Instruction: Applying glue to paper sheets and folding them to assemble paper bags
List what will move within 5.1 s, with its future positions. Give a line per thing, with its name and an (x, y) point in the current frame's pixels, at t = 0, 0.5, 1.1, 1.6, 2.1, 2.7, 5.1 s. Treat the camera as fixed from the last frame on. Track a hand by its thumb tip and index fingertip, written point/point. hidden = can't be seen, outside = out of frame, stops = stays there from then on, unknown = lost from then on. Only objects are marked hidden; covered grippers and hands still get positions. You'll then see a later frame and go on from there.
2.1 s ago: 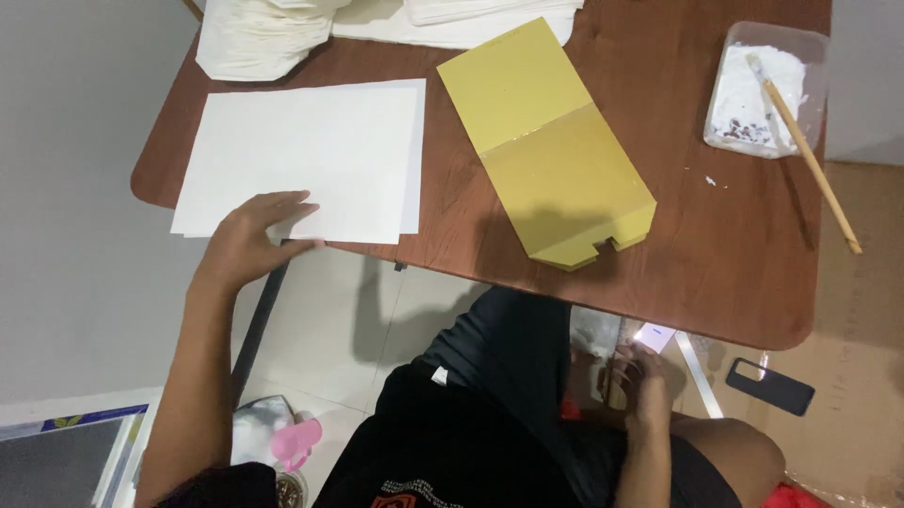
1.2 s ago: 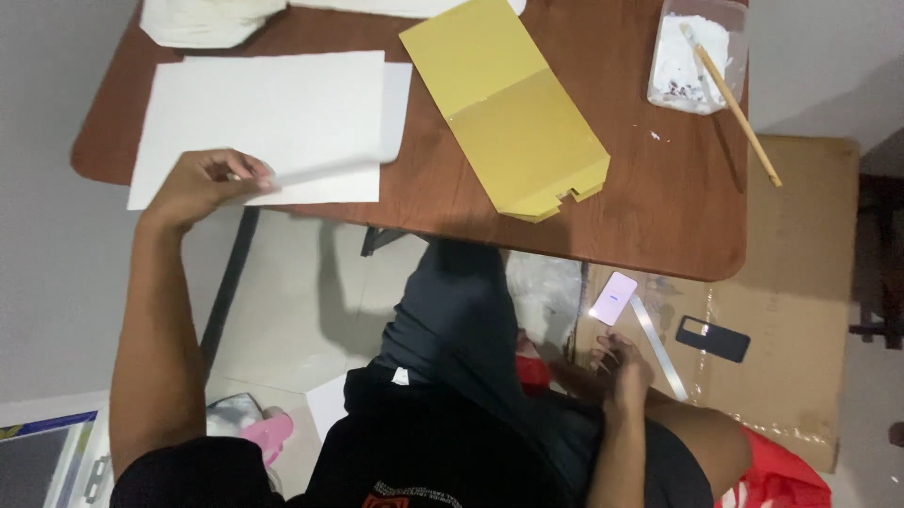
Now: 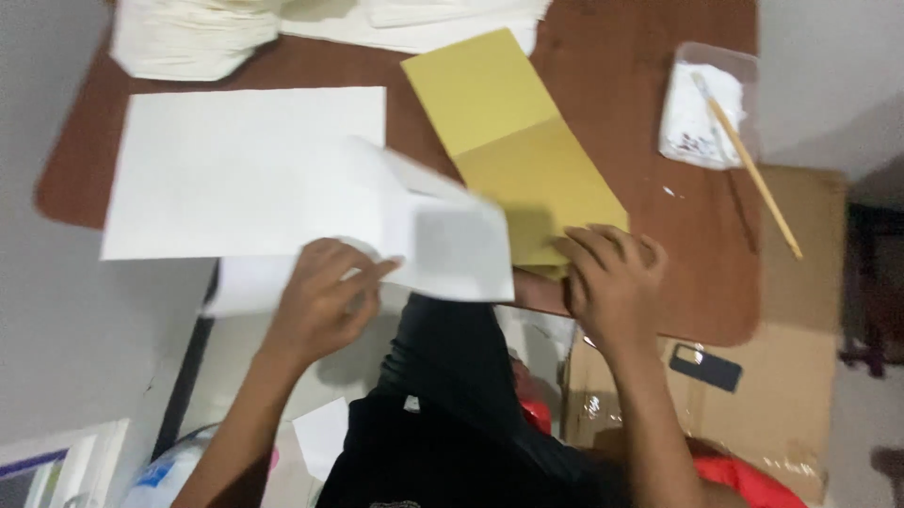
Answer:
yellow cardboard template: (514, 148) (612, 213) (586, 187) (564, 175) (576, 170) (624, 163) (506, 166)
thin white paper sheet: (388, 240) (438, 207) (486, 222) (485, 221) (424, 186) stops
thin white paper sheet: (388, 237) (434, 205) (482, 220) (481, 221) (496, 216) (533, 212) (696, 259)
left hand: (371, 282)/(393, 268) (442, 305)/(450, 264) (450, 249)/(448, 211) (477, 286)/(479, 222) (441, 289)/(447, 284) (429, 282)/(413, 274) (890, 454)/(873, 452)
right hand: (569, 261)/(557, 244) (740, 355)/(727, 319) (607, 320)/(575, 292) (557, 286)/(538, 274) (568, 282)/(561, 272) (660, 267)/(655, 253) unknown

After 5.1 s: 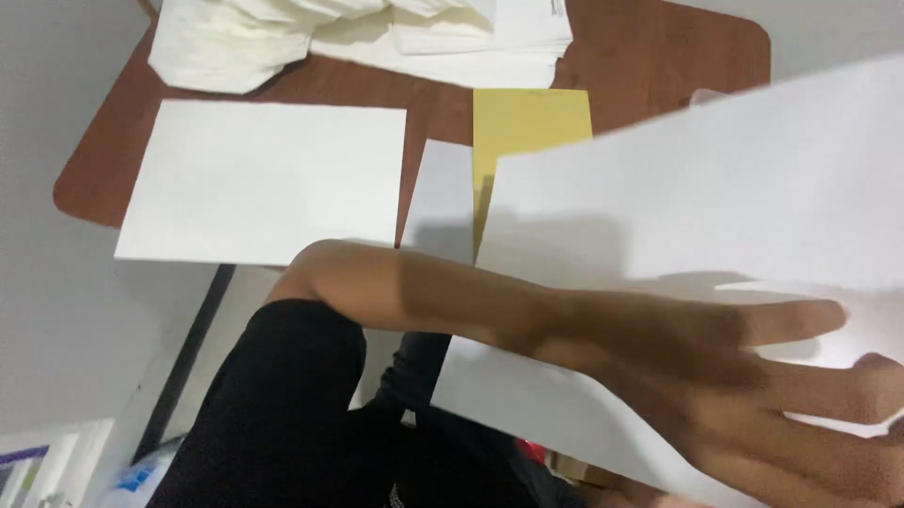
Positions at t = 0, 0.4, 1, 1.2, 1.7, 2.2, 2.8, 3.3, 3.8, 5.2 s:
yellow cardboard template: (525, 130) (525, 130) (525, 130) (525, 130) (525, 130) (525, 130) (525, 130) (525, 130) (519, 194) (625, 193)
thin white paper sheet: (692, 268) (660, 323) (775, 333) (661, 189) (314, 186) (301, 186) (290, 197) (270, 193) stops
left hand: (881, 454)/(865, 454) (861, 272)/(870, 303) (771, 146)/(767, 201) (457, 137)/(474, 172) (147, 198)/(154, 205) (143, 225)/(151, 224) (176, 250)/(165, 250) (182, 241)/(164, 239) (301, 246)/(284, 222) (460, 288)/(480, 268)

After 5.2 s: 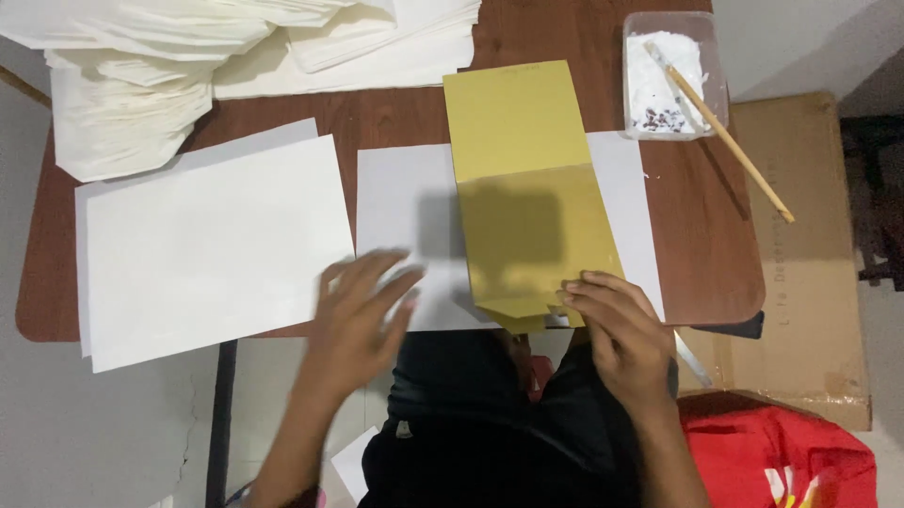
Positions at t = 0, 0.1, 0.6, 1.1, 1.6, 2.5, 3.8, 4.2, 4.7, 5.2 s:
yellow cardboard template: (528, 192) (514, 187) (483, 183) (476, 188) (486, 184) (511, 175) (500, 173) stops
thin white paper sheet: (452, 233) (446, 233) (448, 255) (441, 263) stops
left hand: (407, 300)/(423, 274) (437, 274)/(425, 232) (429, 280)/(416, 221) (434, 274)/(416, 221) (443, 286)/(419, 221) (446, 283)/(416, 216) (440, 285)/(417, 219) stops
right hand: (577, 298)/(566, 298) (567, 291)/(555, 291) (528, 289)/(516, 284) (513, 334)/(525, 290) (518, 325)/(535, 289) (541, 324)/(550, 286) (542, 319)/(558, 270) (546, 319)/(556, 271) stops

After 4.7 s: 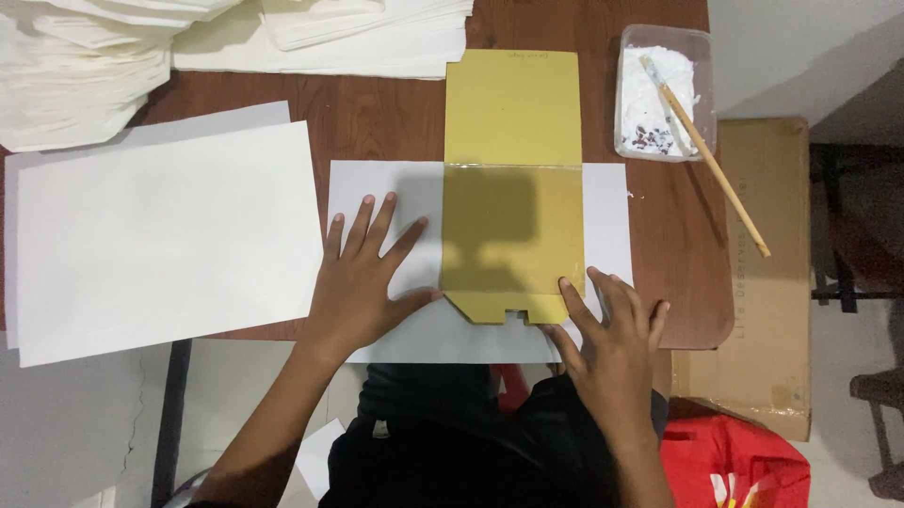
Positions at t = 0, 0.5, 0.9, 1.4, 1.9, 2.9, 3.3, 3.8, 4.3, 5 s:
thin white paper sheet: (438, 260) (438, 260) (438, 260) (438, 260) (438, 260) (434, 261) (465, 259) (518, 245) (518, 250) (533, 260)
left hand: (442, 294)/(421, 221) (443, 294)/(421, 223) (443, 294)/(422, 221) (447, 291)/(423, 221) (422, 274)/(408, 228) (362, 344)/(360, 389) (471, 367)/(455, 367) (526, 368)/(517, 359) (529, 368)/(536, 342) (454, 209)/(466, 177)
right hand: (543, 333)/(560, 284) (546, 330)/(557, 288) (536, 342)/(562, 277) (524, 348)/(522, 305) (526, 355)/(524, 312) (518, 360)/(524, 311) (523, 359)/(521, 313) (541, 351)/(556, 287) (547, 345)/(543, 307) (528, 359)/(530, 345)

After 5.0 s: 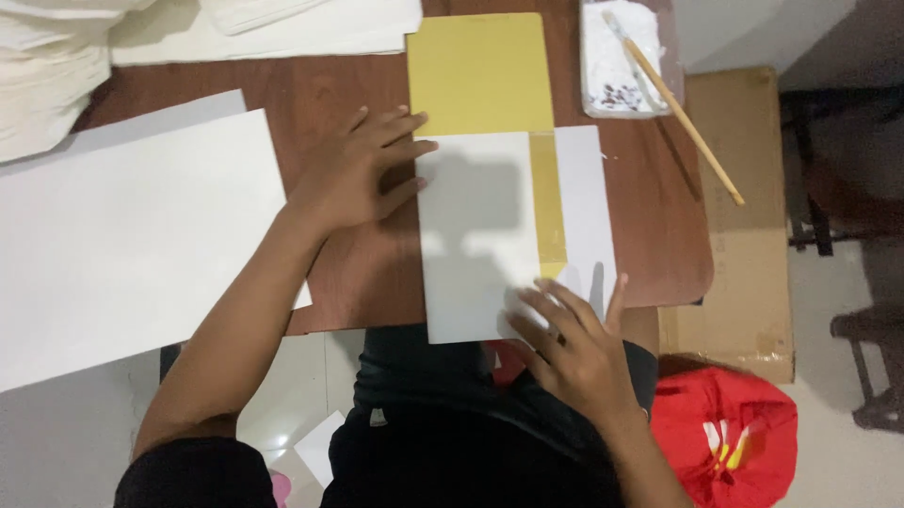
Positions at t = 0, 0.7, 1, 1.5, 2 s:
right hand: (510, 334)/(512, 320) (519, 347)/(513, 335) (522, 352)/(515, 339) (522, 350)/(518, 336) (480, 299)/(470, 245)

